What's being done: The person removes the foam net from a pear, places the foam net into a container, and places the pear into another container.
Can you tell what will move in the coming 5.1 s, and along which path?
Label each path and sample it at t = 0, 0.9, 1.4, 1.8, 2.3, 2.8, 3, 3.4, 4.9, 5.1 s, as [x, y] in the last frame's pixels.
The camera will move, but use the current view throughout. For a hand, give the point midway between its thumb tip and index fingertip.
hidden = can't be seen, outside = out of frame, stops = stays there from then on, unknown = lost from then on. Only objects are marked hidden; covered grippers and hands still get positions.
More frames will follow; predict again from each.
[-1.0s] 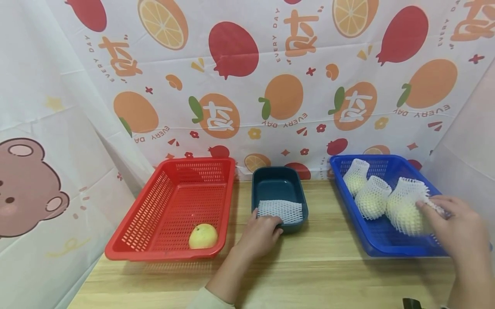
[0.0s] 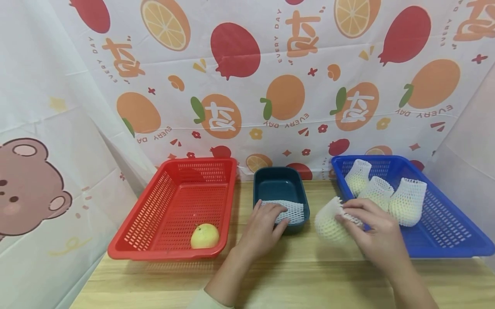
yellow pear: [331, 226] [291, 249] stops
white foam net: [335, 221] [292, 240] [289, 247] [290, 247] [290, 246] [291, 245] [291, 246] [290, 244] stops
left hand: [276, 217] [279, 227] [273, 234] [273, 235] [276, 235] [279, 235] [278, 235] [277, 233] [277, 241] [278, 240]
right hand: [327, 218] [277, 231] [274, 239] [278, 238] [277, 236] [277, 235] [277, 235] [277, 237] [282, 236] [281, 236]

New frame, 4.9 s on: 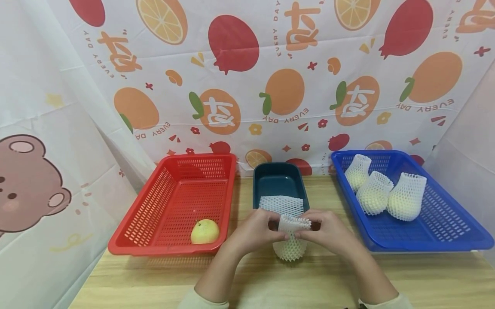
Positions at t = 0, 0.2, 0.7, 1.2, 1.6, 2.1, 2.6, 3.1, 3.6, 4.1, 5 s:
white foam net: [292, 237] [292, 237] [292, 234] [291, 228] [291, 222] [292, 214] [293, 211] [286, 199] [281, 192] [281, 193] [283, 178]
left hand: [276, 237] [278, 236] [277, 233] [276, 225] [275, 219] [276, 216] [276, 223] [270, 208] [270, 201] [257, 190] [265, 199]
right hand: [282, 232] [281, 232] [279, 230] [276, 227] [276, 225] [278, 218] [279, 217] [283, 202] [277, 198] [279, 193] [284, 175]

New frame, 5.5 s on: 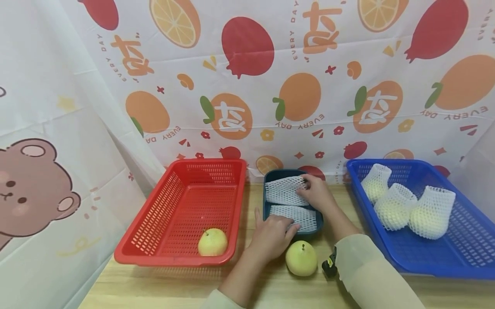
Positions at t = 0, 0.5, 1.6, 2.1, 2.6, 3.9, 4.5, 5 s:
yellow pear: [302, 258] [302, 258] [303, 260] [304, 259] [295, 248] [272, 225] [272, 216] [265, 214]
left hand: [284, 225] [284, 226] [296, 250] [295, 247] [283, 233] [256, 206] [261, 204] [257, 203]
right hand: [286, 183] [280, 195] [277, 201] [278, 193] [283, 197] [256, 222] [257, 214] [252, 213]

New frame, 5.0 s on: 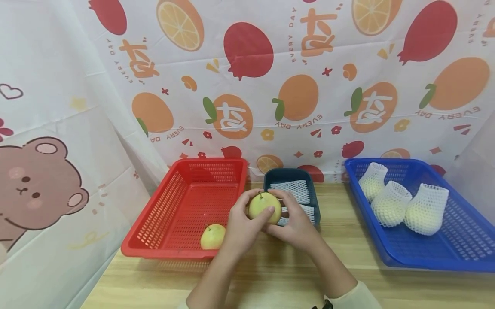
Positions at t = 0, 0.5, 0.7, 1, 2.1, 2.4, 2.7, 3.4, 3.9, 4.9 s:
yellow pear: [265, 209] [259, 207] [255, 206] [244, 207] [184, 232] [188, 236] stops
left hand: [257, 199] [249, 195] [248, 199] [236, 201] [177, 225] [181, 234] [181, 236] [181, 239] [181, 239] [181, 234]
right hand: [252, 208] [246, 205] [242, 206] [232, 207] [202, 241] [203, 242] stops

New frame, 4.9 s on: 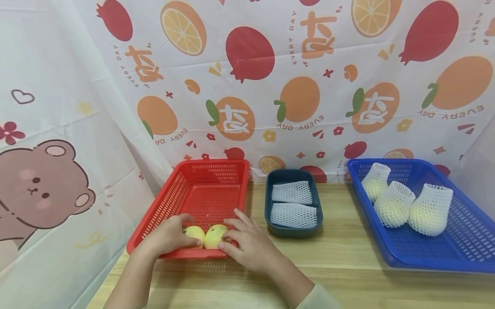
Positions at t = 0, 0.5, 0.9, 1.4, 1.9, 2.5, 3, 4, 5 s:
yellow pear: [428, 220] [428, 220] [428, 220] [428, 220] [428, 220] [427, 219] [427, 218] [427, 219] [419, 209]
white foam net: [431, 210] [431, 210] [431, 210] [431, 210] [431, 210] [429, 210] [429, 209] [428, 213] [425, 200]
left hand: [185, 233] [196, 213] [220, 203] [271, 202] [288, 223] [284, 231] stops
right hand: [206, 246] [208, 239] [231, 223] [285, 209] [334, 208] [424, 188] [428, 201] [422, 209] [423, 197]

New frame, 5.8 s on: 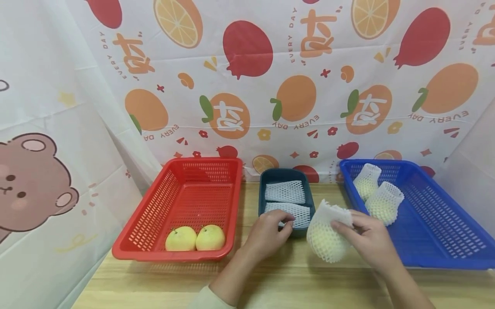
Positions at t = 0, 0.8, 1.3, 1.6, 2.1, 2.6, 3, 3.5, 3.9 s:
yellow pear: [329, 241] [294, 252] [293, 256] [293, 256] [292, 254] stops
white foam net: [329, 233] [294, 243] [293, 249] [293, 249] [292, 246] [292, 245] stops
left hand: [281, 221] [275, 227] [278, 235] [278, 236] [277, 234] [275, 236] [277, 235] [277, 233] [277, 230]
right hand: [322, 222] [282, 235] [281, 243] [280, 241] [283, 233] [284, 232] [284, 233] [282, 232] [280, 236]

